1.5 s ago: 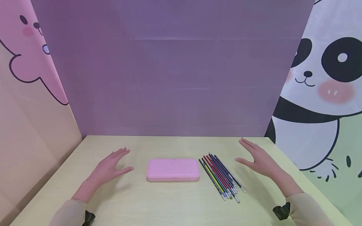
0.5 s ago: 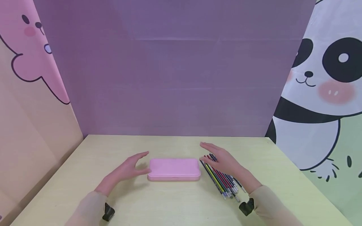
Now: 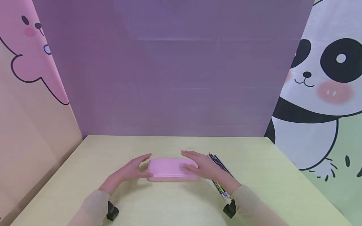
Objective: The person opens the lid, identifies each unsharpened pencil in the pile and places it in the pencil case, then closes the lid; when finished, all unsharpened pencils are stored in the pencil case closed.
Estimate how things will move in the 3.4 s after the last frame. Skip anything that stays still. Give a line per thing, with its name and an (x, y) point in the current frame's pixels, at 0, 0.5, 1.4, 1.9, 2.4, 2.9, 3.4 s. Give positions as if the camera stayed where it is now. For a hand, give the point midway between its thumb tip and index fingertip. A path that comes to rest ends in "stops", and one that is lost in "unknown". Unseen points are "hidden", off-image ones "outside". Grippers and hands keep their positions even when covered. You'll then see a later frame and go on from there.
right hand: (190, 158) (182, 166) (184, 168) (184, 167) (183, 165) (183, 159) (191, 161)

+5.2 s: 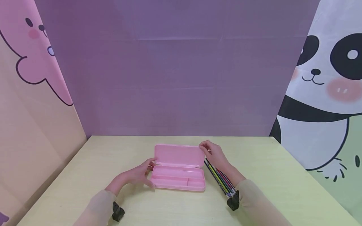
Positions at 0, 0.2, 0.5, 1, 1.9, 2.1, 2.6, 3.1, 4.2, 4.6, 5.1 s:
right hand: (206, 146) (206, 147) (207, 149) (206, 165) (207, 165) unknown

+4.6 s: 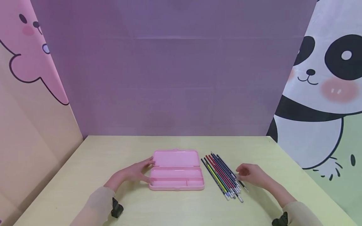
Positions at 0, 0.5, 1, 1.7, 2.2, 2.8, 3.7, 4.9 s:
dark blue pencil with white lettering: (232, 173) (235, 172) (237, 170) (230, 157) (223, 155) (205, 156) (184, 166) hidden
right hand: (241, 173) (245, 176) (250, 175) (247, 162) (242, 159) (223, 158) (202, 164) (198, 169)

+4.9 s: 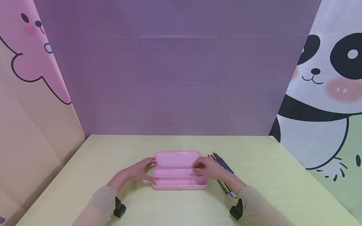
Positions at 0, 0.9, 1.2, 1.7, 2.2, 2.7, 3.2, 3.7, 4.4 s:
dark blue pencil: hidden hidden hidden hidden (229, 171) (230, 172) (230, 171) (229, 164) (228, 162)
right hand: (199, 167) (224, 166) (230, 166) (233, 167) (234, 169) (236, 170) (239, 173) (240, 167) (239, 165)

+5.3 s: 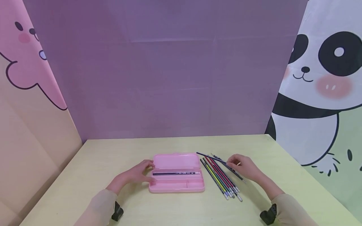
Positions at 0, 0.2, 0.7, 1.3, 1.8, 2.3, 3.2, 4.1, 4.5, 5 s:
dark blue pencil: (219, 161) (217, 160) (202, 161) (196, 161) (189, 162) (179, 168) (176, 176) stops
right hand: (232, 162) (230, 160) (217, 161) (211, 160) (204, 161) (195, 165) (192, 172) (193, 169) (197, 164) (208, 160)

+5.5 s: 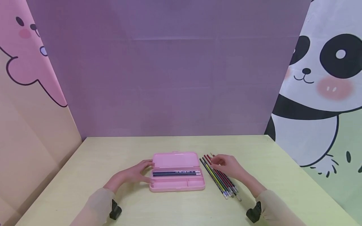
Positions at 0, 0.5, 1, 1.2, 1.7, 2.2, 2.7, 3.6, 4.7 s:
red pencil: (222, 173) (222, 173) (222, 173) (222, 173) (222, 173) (223, 173) (225, 172) (220, 163) (204, 158)
right hand: (217, 162) (223, 167) (227, 168) (227, 168) (228, 172) (230, 174) (234, 174) (234, 163) (219, 159)

